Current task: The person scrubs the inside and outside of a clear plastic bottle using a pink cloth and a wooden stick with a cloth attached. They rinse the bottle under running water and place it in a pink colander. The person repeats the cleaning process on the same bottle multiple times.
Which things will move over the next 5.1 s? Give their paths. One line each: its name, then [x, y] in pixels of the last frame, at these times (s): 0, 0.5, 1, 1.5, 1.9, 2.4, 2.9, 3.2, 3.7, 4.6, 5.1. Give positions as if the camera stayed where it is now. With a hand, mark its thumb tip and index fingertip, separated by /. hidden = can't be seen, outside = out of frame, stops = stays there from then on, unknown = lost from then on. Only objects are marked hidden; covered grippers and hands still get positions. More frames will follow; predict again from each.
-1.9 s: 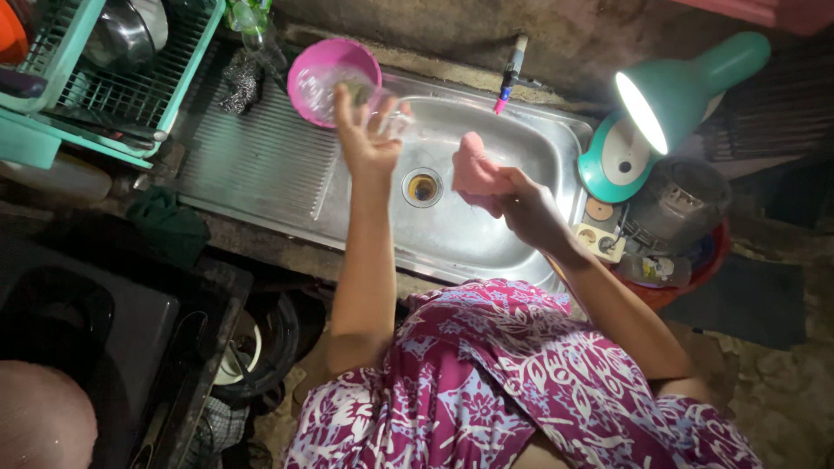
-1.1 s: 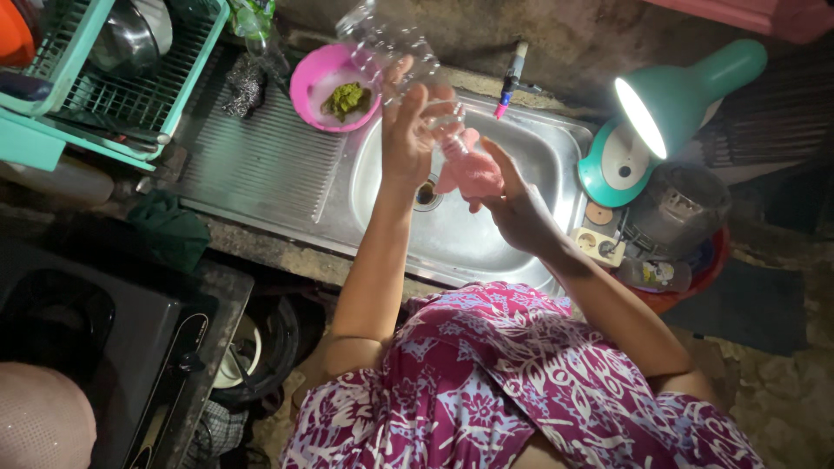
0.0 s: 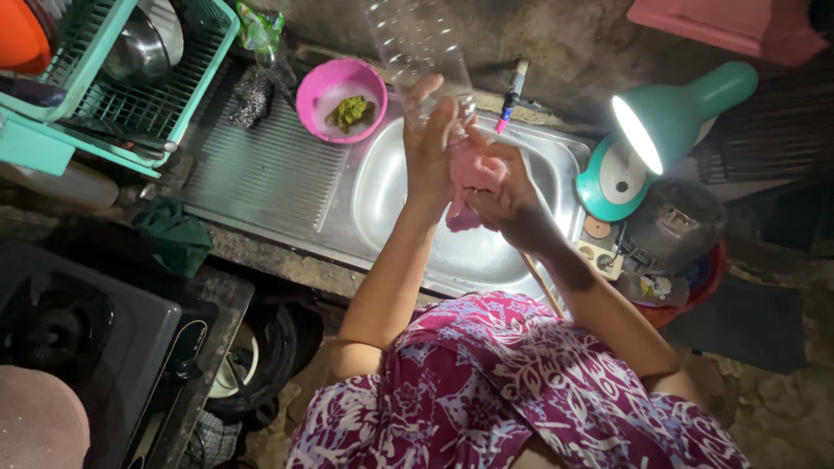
clear plastic bottle: [422, 55] [379, 45] [385, 38] [386, 53] [394, 70] [387, 49] [377, 53] [328, 48] [352, 66] [439, 153] [445, 163]
pink cloth: [472, 176] [460, 155] [452, 143] [456, 159] [439, 207] [453, 149] [429, 178] [404, 138] [469, 192] [500, 148] [499, 164]
wooden stick: [534, 271] [498, 206] [491, 192] [506, 207] [499, 228] [502, 205] [489, 207] [509, 202] [458, 81] [570, 123] [555, 125]
left hand: [445, 103]/[439, 77] [415, 87]/[417, 63] [386, 72]/[409, 35] [388, 38]/outside [360, 79]/[420, 5] [410, 59]/[369, 46] [365, 55]/[396, 30] [305, 41]/[338, 26] [342, 65]/[356, 55] [421, 180]/[462, 133] [417, 189]/[462, 142]
right hand: [477, 201]/[486, 155] [518, 244]/[517, 220] [508, 229]/[506, 211] [532, 235]/[523, 215] [533, 254]/[517, 245] [526, 235]/[518, 218] [520, 241]/[509, 231] [538, 252]/[537, 230] [469, 162]/[483, 146] [545, 71]/[543, 80] [520, 89]/[519, 93]

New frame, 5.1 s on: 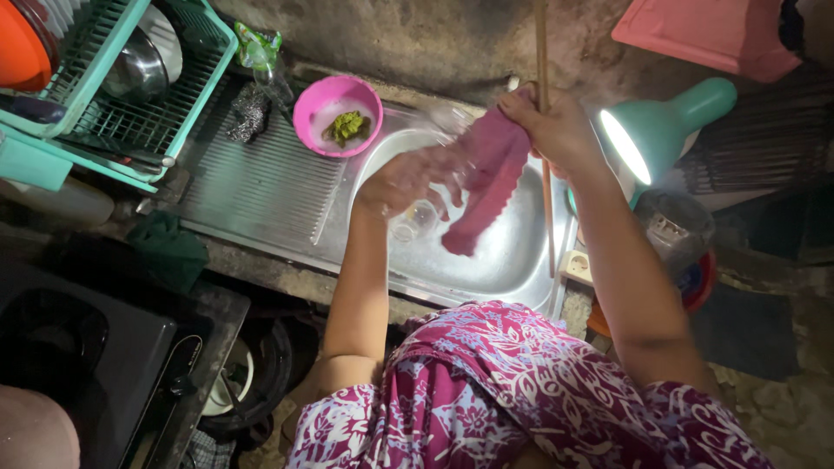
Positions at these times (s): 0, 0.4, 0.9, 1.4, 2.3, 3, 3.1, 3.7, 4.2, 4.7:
clear plastic bottle: [437, 169] [383, 107] [486, 183] [503, 179] [412, 125] [458, 135] [453, 136] [483, 188] [354, 53] [348, 49]
pink cloth: [490, 169] [429, 120] [432, 118] [444, 103] [469, 157] [454, 162] [475, 151] [478, 88] [442, 149] [438, 154]
wooden stick: [543, 130] [527, 171] [500, 191] [509, 181] [514, 202] [507, 192] [515, 186] [529, 251] [504, 200] [496, 206]
left hand: [409, 196]/[453, 149] [366, 118]/[398, 89] [480, 228]/[472, 139] [486, 239]/[493, 137] [367, 169]/[417, 101] [445, 202]/[471, 85] [433, 197]/[461, 96] [437, 252]/[480, 146] [340, 45]/[358, 49] [342, 42]/[351, 42]
right hand: [508, 96]/[508, 100] [554, 206]/[547, 186] [514, 216]/[508, 198] [512, 213]/[508, 191] [525, 217]/[514, 206] [520, 212]/[514, 199] [524, 207]/[517, 195] [519, 203]/[515, 193] [523, 219]/[510, 209] [513, 234]/[509, 218]

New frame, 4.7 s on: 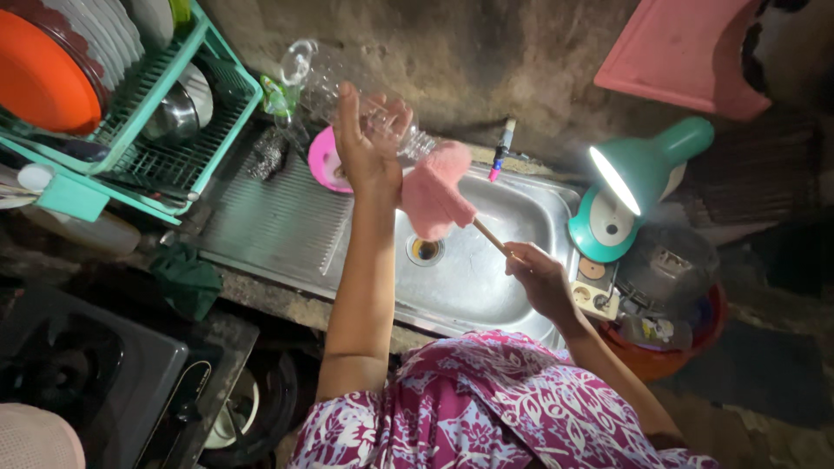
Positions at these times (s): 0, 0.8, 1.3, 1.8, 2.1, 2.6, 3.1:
clear plastic bottle: [352, 99] [376, 87] [379, 89] [369, 63] [412, 73] [414, 102] [419, 95]
pink cloth: [437, 190] [454, 198] [449, 197] [451, 178] [467, 192] [478, 229] [469, 211]
wooden stick: [493, 238] [491, 232] [488, 235] [480, 223] [533, 317] [529, 306] hidden
left hand: [346, 94]/[354, 93] [393, 96]/[377, 79] [402, 104]/[379, 85] [416, 102]/[376, 78] [439, 128]/[406, 93] [408, 112]/[431, 92] [443, 116]/[416, 84]
right hand: [510, 265]/[506, 250] [506, 255]/[501, 241] [499, 251]/[488, 240] [474, 236]/[507, 176] [458, 215]/[478, 167] [487, 236]/[469, 199] [490, 217]/[491, 186]

